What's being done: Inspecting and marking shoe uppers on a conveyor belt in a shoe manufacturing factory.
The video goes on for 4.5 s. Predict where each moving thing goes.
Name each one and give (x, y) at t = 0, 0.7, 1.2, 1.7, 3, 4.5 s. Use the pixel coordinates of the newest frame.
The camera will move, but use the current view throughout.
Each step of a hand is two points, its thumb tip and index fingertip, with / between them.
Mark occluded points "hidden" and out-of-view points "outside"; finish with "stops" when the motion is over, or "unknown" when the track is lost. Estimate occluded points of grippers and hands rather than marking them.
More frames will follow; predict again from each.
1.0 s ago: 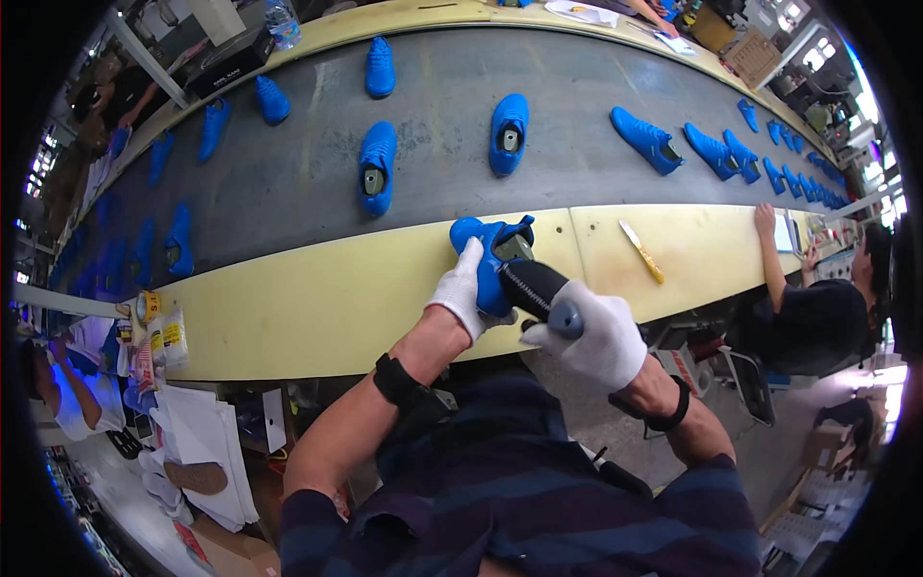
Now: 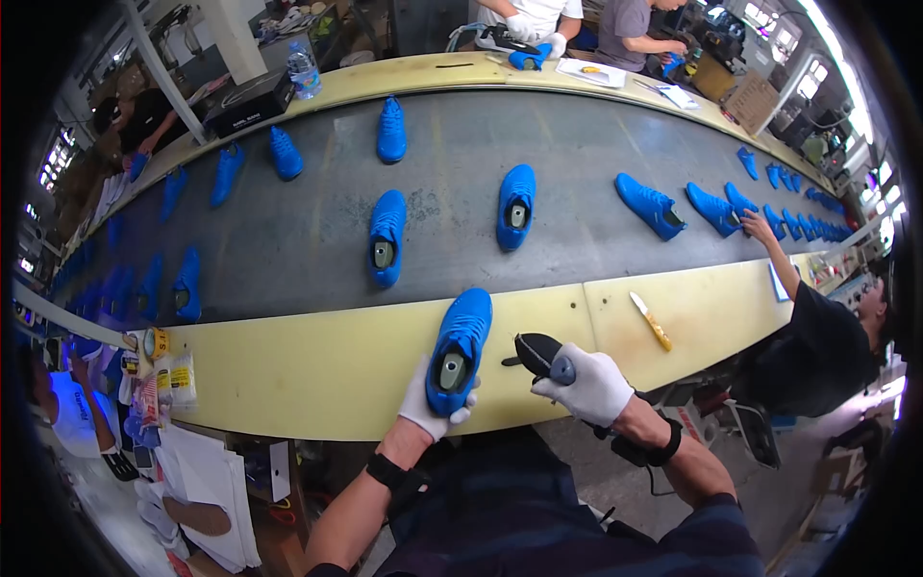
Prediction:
blue sneaker: (460, 351) (268, 251) (246, 258) stops
blue sneaker: (387, 237) (387, 237) (387, 237) (383, 256) (452, 322) (441, 342)
small black iron: (545, 358) (564, 332) (561, 327) (560, 326) (554, 343) (539, 333)
left hand: (429, 351)/(464, 359) (245, 269)/(273, 267) (357, 264)/(327, 259) (380, 266)/(372, 258) (436, 371)/(418, 346) (431, 374)/(431, 372)
right hand: (544, 385)/(566, 370) (565, 319)/(574, 304) (564, 316)/(573, 301) (553, 315)/(568, 304) (438, 362)/(436, 352) (533, 341)/(548, 329)

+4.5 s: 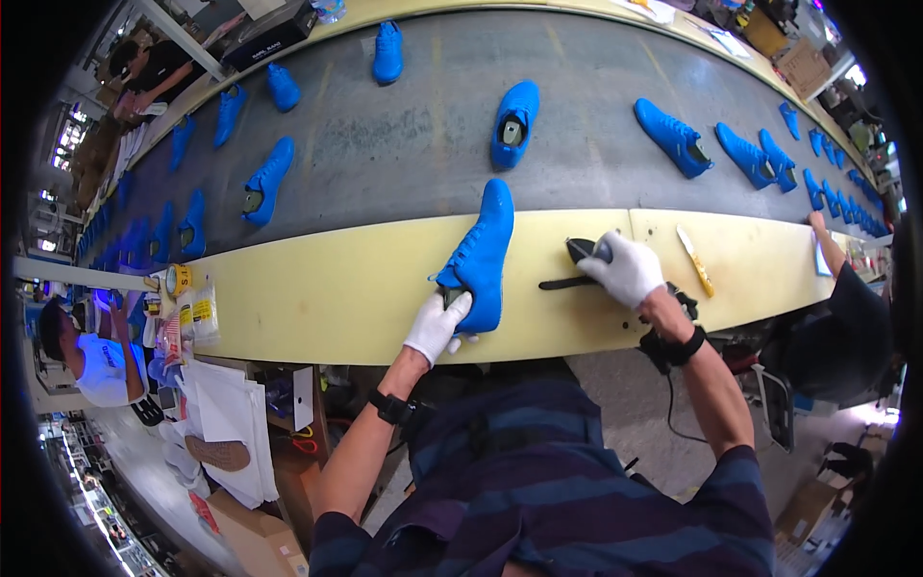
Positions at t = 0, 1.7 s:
small black iron: (591, 255) (514, 252)
right hand: (584, 264)/(601, 253) (503, 268)/(524, 264)

